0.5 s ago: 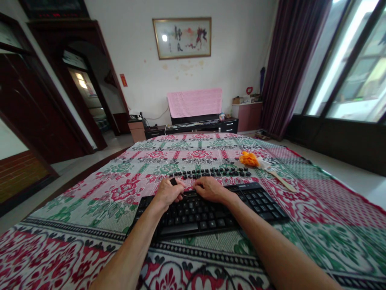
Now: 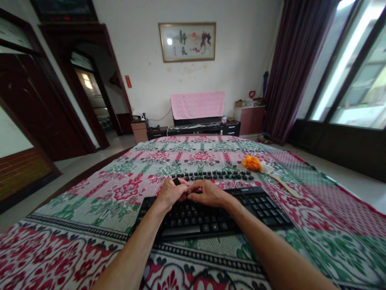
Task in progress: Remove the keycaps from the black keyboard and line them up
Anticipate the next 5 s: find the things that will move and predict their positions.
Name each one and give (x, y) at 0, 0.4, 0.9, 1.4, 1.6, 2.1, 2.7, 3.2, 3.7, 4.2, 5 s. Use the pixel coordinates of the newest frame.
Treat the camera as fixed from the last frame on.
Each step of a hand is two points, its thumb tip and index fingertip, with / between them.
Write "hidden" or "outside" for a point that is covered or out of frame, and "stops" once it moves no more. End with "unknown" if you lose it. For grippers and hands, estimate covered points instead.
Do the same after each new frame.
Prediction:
black-handled wire keycap puller: (177, 182) (179, 180) (169, 176) (169, 177) (168, 176) (165, 176) (165, 176) (168, 181) (175, 182) (182, 185) (177, 187)
black keycap: hidden (192, 190) (195, 185) (189, 180) (187, 179) (182, 175) (182, 176) (186, 179) stops
left hand: (187, 188)/(189, 186) (190, 182)/(187, 181) (177, 176)/(176, 173) (176, 179)/(176, 175) (174, 177)/(175, 175) (170, 176)/(171, 174) (171, 177)/(171, 175) (177, 182)/(175, 180) (181, 188)/(181, 187) (185, 188)/(188, 191) (185, 194)/(186, 191)
right hand: (192, 196)/(188, 199) (195, 193)/(191, 194) (199, 186)/(193, 182) (197, 189)/(196, 191) (195, 188)/(194, 190) (183, 177)/(183, 176) (183, 179)/(185, 178) (195, 187)/(197, 195) stops

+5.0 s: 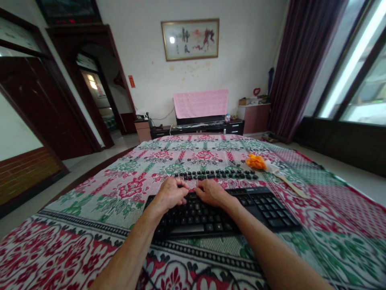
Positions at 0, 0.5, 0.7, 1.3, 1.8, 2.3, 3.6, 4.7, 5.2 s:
black-handled wire keycap puller: (180, 185) (176, 189) (185, 187) (175, 185) (174, 185) (190, 188) (169, 185) (175, 183) (169, 176)
left hand: (188, 192)/(189, 189) (183, 190)/(183, 186) (188, 192)/(190, 190) (183, 189)/(183, 186) (184, 189)/(184, 185) (191, 193)/(196, 191) (179, 190)/(177, 184) (182, 183)/(184, 178) (174, 177)/(175, 172)
right hand: (196, 188)/(200, 194) (198, 188)/(197, 192) (198, 189)/(199, 194) (198, 189)/(199, 195) (198, 189)/(200, 195) (196, 189)/(199, 193) (196, 191)/(191, 188) (196, 184)/(195, 188) (198, 184)/(196, 186)

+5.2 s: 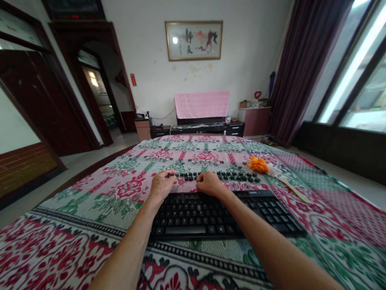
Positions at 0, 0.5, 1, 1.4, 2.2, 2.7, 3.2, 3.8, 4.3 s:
black-handled wire keycap puller: (169, 176) (169, 175) (167, 176) (166, 175) (166, 175) (166, 175) (166, 176) (169, 175) (192, 175)
black keycap: (196, 185) (197, 185) (197, 185) (183, 175) (182, 175) (182, 175) (182, 176) hidden hidden
left hand: (175, 177)/(176, 172) (174, 177)/(175, 174) (174, 177)/(174, 174) (172, 176)/(172, 172) (172, 177)/(173, 173) (172, 177)/(173, 173) (172, 177)/(173, 173) (177, 179)/(177, 176) (173, 190)/(176, 184)
right hand: (199, 186)/(197, 187) (200, 186)/(199, 187) (201, 187)/(198, 189) (185, 177)/(184, 175) (184, 179)/(186, 179) (184, 179)/(186, 178) (183, 179)/(185, 179) (174, 186)/(174, 183) (189, 184)/(187, 181)

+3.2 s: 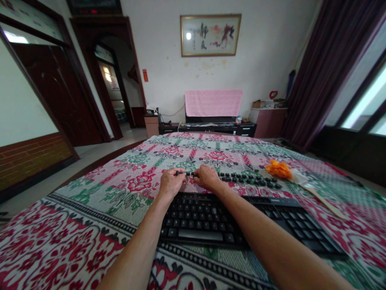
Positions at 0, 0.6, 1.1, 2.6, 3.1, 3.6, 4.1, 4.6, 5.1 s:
black-handled wire keycap puller: (178, 173) (182, 173) (206, 175) (224, 184) (222, 186) (219, 187) (217, 191) stops
left hand: (184, 175)/(185, 171) (191, 178)/(190, 175) (186, 190)/(188, 183) (195, 195)/(194, 201) (193, 196)/(192, 201) stops
right hand: (195, 178)/(197, 179) (187, 185)/(186, 182) (204, 185)/(201, 181) (220, 193)/(218, 188) (216, 191)/(217, 187) (213, 193)/(213, 194) (213, 198)/(210, 200) (211, 200)/(210, 203) (211, 195)/(211, 201)

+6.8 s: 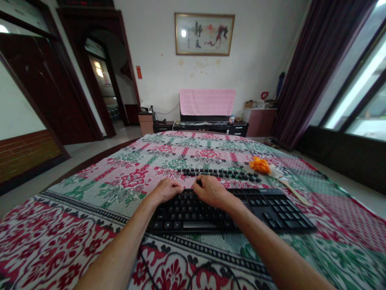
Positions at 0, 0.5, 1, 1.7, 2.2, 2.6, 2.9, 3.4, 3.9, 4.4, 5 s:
black-handled wire keycap puller: (199, 183) (197, 184) (190, 186) (189, 169) (198, 168) (200, 169) (205, 165) (203, 174) stops
black keycap: hidden hidden hidden hidden (190, 182) (186, 181) (183, 180) (179, 179) (175, 183) (179, 174) (180, 173)
left hand: (182, 190)/(178, 196) (181, 189)/(178, 196) (181, 190)/(177, 196) (180, 189)/(177, 196) (192, 189)/(195, 188) (190, 187)/(190, 191) (185, 185)/(185, 186) (178, 183)/(184, 179) (174, 186)/(177, 183) (178, 178)/(182, 174) (179, 175)/(180, 177)
right hand: (196, 185)/(196, 191) (195, 184)/(195, 189) (191, 186)/(191, 188) (189, 173)/(189, 177) (193, 169)/(192, 175) (191, 171)/(191, 177) (196, 165)/(196, 171) (197, 174)/(198, 179) stops

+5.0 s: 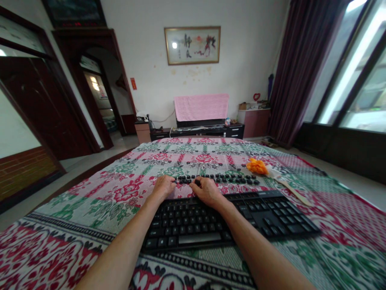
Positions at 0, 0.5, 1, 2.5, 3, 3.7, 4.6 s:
black-handled wire keycap puller: (197, 183) (197, 183) (197, 183) (197, 182) (192, 187) (188, 191) (186, 190)
left hand: (175, 184)/(176, 185) (175, 182)/(177, 184) (176, 181)/(177, 184) (171, 192)/(171, 196) (175, 196)/(171, 204) (174, 199)/(168, 206) (174, 201)/(174, 207)
right hand: (192, 184)/(193, 189) (192, 184)/(193, 189) (192, 184)/(194, 190) (190, 186)/(190, 192) (186, 191)/(186, 196) (185, 195)/(184, 200) (184, 195)/(184, 200)

